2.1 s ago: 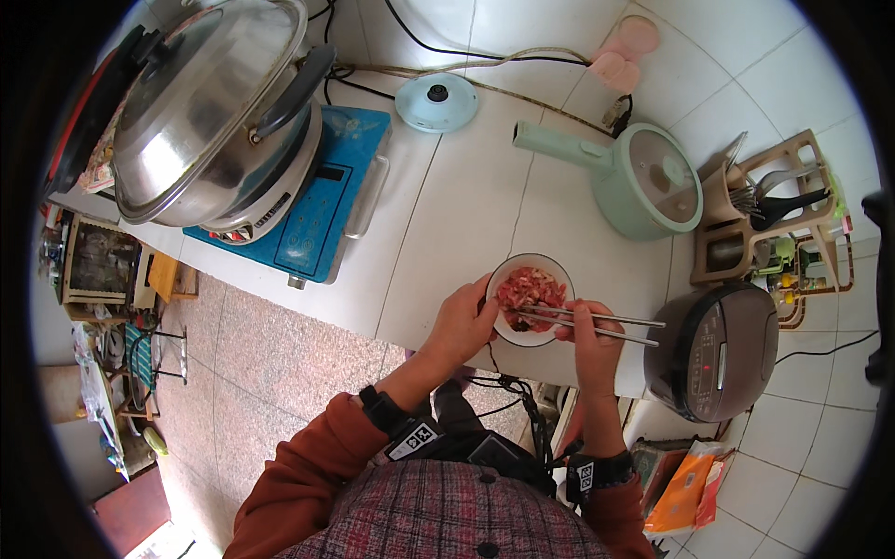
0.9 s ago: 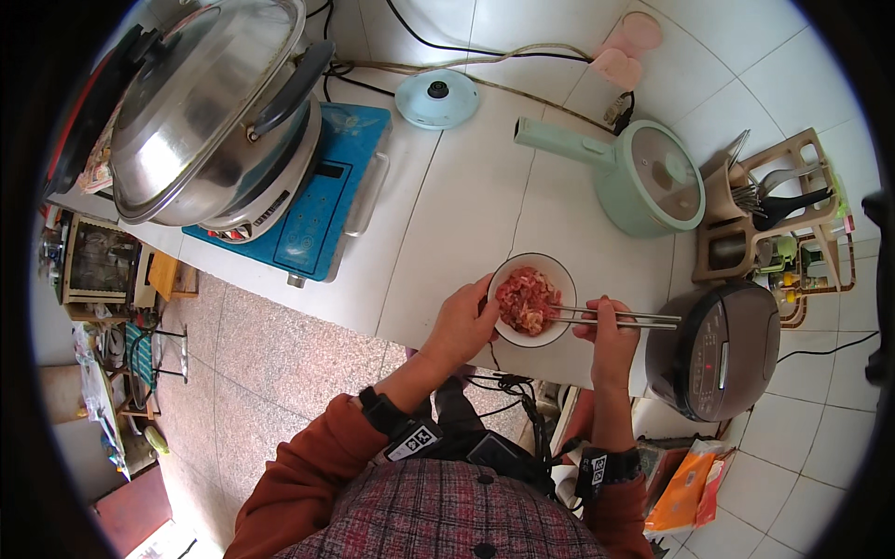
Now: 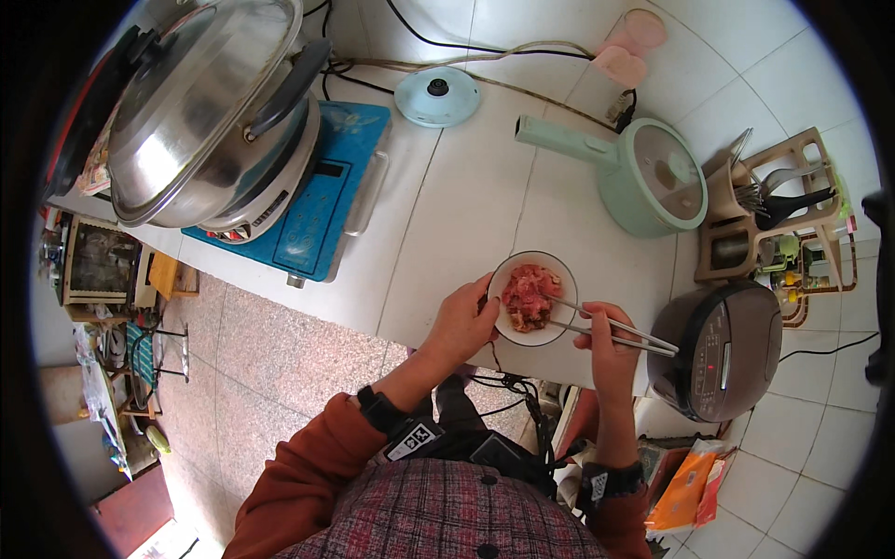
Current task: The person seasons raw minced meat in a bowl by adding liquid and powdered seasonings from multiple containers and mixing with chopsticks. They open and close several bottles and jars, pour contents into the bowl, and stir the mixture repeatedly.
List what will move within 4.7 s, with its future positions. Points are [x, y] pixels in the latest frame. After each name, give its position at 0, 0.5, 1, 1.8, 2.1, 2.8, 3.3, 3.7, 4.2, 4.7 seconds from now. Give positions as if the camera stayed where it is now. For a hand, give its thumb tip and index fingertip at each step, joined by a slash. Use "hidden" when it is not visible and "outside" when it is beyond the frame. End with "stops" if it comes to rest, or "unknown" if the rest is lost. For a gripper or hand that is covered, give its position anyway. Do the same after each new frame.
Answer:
pair of metal chopsticks: [613, 328] [592, 319] [585, 355] [621, 327] [613, 321] [620, 327] [625, 338] [594, 349] [593, 339] [603, 335]
right hand: [602, 310]/[590, 307] [578, 295]/[566, 297] [559, 337]/[559, 329] [613, 307]/[601, 303] [604, 305]/[591, 303] [615, 308]/[599, 309] [601, 318]/[588, 318] [572, 332]/[572, 325] [577, 321]/[570, 315] [570, 315]/[564, 311]

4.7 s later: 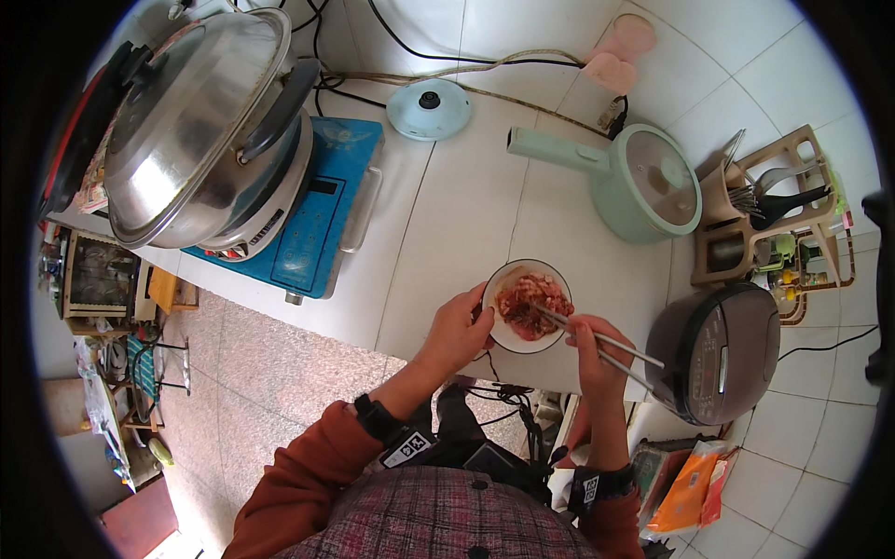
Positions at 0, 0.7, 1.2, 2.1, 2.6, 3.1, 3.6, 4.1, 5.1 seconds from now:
pair of metal chopsticks: [598, 344] [564, 335] [587, 328] [604, 338] [588, 319] [590, 329] [611, 323] [603, 330] [597, 312]
left hand: [490, 309]/[496, 286] [487, 310]/[486, 276] [487, 311]/[485, 267] [482, 312]/[482, 269] stops
right hand: [565, 325]/[559, 321] [560, 317]/[551, 313] [565, 314]/[554, 311] [584, 318]/[574, 318] [571, 305]/[561, 301] [568, 311]/[560, 310] [600, 302]/[586, 304] [594, 309]/[581, 306] [595, 293]/[581, 298]

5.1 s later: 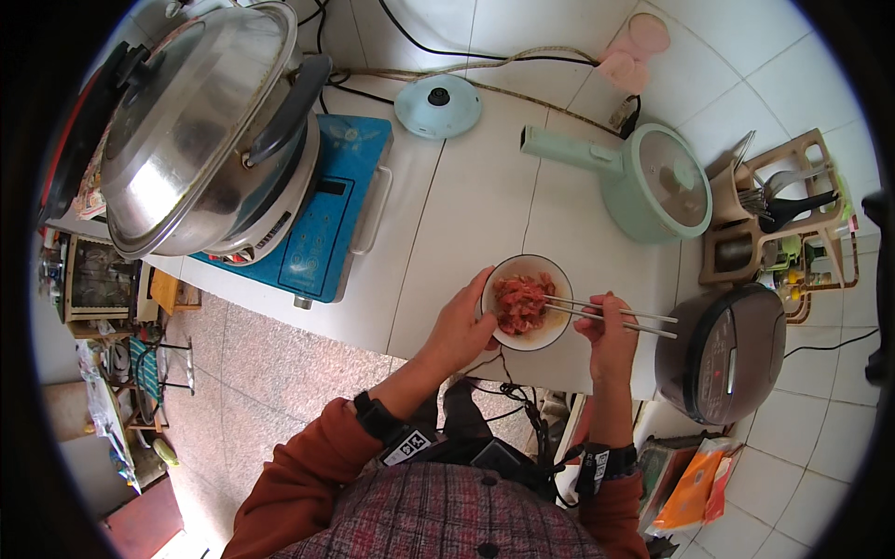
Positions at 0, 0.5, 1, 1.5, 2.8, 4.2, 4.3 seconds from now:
pair of metal chopsticks: [610, 313] [627, 339] [618, 316] [586, 325] [555, 316] [578, 309] [578, 309]
white bowl of minced meat: [527, 302] [526, 302] [527, 303] [525, 302] [487, 285] hidden hidden
left hand: [490, 315]/[490, 271] [490, 315]/[488, 271] [489, 317]/[487, 272] [487, 314]/[486, 271] [456, 299]/[453, 258] [587, 380]/[572, 370] [577, 385]/[560, 379]
right hand: [608, 295]/[593, 299] [597, 322]/[589, 321] [614, 300]/[599, 301] [568, 304]/[557, 304] [533, 304]/[531, 300] [696, 539]/[680, 532] [679, 545]/[663, 537]

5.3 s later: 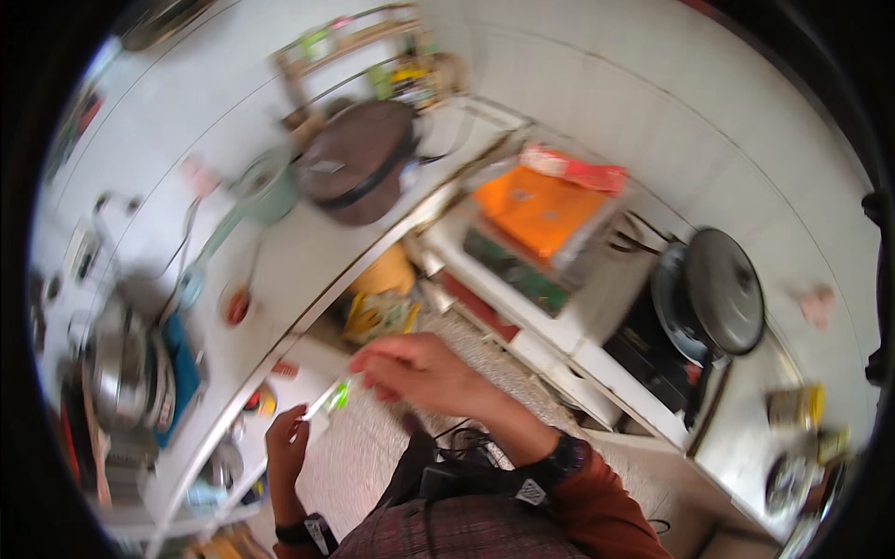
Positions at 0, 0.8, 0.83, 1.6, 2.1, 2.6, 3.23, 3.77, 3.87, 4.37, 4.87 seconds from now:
clear seasoning jar: [343, 35] [343, 35] [343, 35] [343, 35] [343, 35] [343, 35] [343, 35] [350, 18] [349, 11] [280, 267] [234, 315]
pink jar lid: [340, 24] [340, 24] [340, 24] [340, 24] [340, 24] [340, 24] [340, 24] [355, 4] outside [247, 264] [204, 322]
left hand: [304, 424]/[302, 406] [312, 556]/[318, 553] outside/[320, 558] outside [263, 500]/[274, 498] [240, 373]/[251, 374] [229, 308]/[241, 312] [250, 308]/[255, 310] [253, 305]/[246, 292] [249, 273]/[246, 248] [216, 338]/[200, 303]
right hand: [365, 361]/[355, 369] [287, 504]/[295, 505] [284, 509]/[292, 510] [256, 519]/[263, 524] [244, 127]/[258, 116] outside [354, 27]/[375, 19] [343, 25]/[359, 12] [346, 19]/[360, 5] [273, 277]/[248, 259] [237, 336]/[216, 307]

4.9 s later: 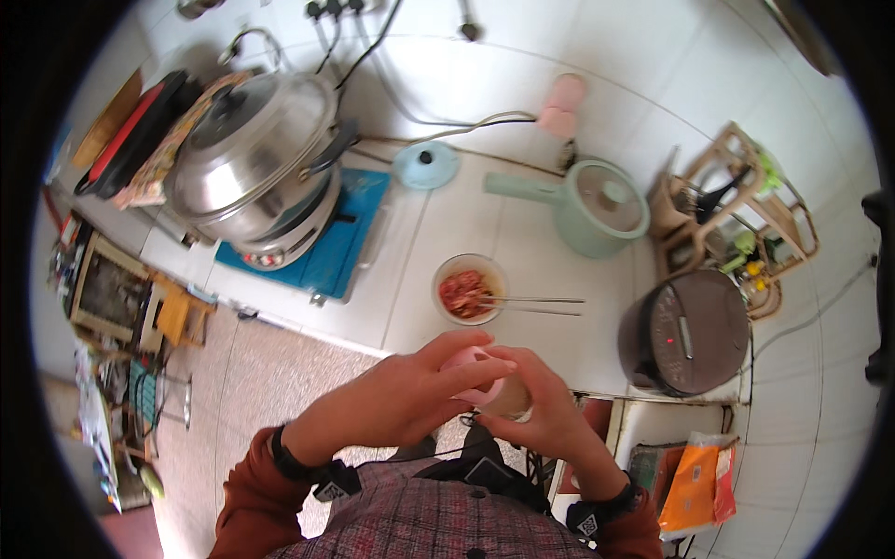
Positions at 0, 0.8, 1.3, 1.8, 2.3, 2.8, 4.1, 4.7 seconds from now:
clear seasoning jar: [505, 393] [485, 357] [497, 362] [498, 359] [513, 319] [516, 306] [518, 305] [522, 302]
pink jar lid: [473, 375] [445, 346] [460, 351] [456, 349] [414, 334] [393, 366] stops
left hand: [471, 417]/[496, 357] [471, 352]/[450, 334] [469, 374]/[462, 334] [467, 371]/[465, 326] [421, 319]/[423, 326] [398, 360]/[400, 359] stops
right hand: [484, 417]/[491, 350] [487, 374]/[481, 325] [488, 382]/[481, 330] [486, 380]/[477, 329] [505, 341]/[512, 291] [512, 328]/[516, 281] [519, 327]/[520, 280] [522, 324]/[524, 277]

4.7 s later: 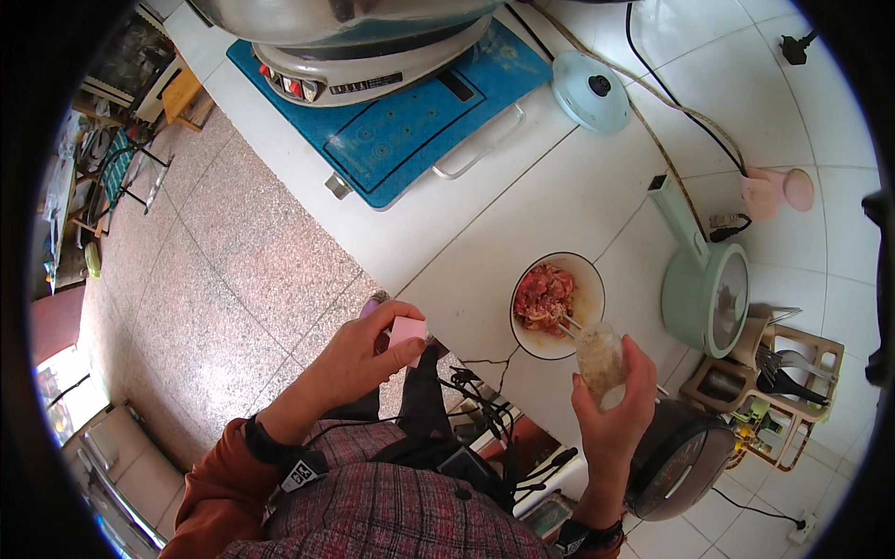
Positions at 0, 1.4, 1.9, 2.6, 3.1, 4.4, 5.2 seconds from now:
clear seasoning jar: [603, 366] [575, 393] [533, 418] [507, 477] [599, 542] [653, 515] [632, 551]
pink jar lid: [407, 338] [465, 352] [516, 405] [493, 500] [638, 556] [707, 513] outside
left hand: [420, 343]/[415, 323] [471, 377]/[480, 328] [516, 438]/[546, 378] [471, 523]/[533, 501] outside/[683, 537] [728, 508]/[748, 489] outside
right hand: [581, 383]/[626, 341] [540, 413]/[596, 366] [501, 426]/[546, 383] [480, 508]/[490, 428] [552, 548]/[653, 515] [617, 513]/[698, 505] outside/[677, 500]

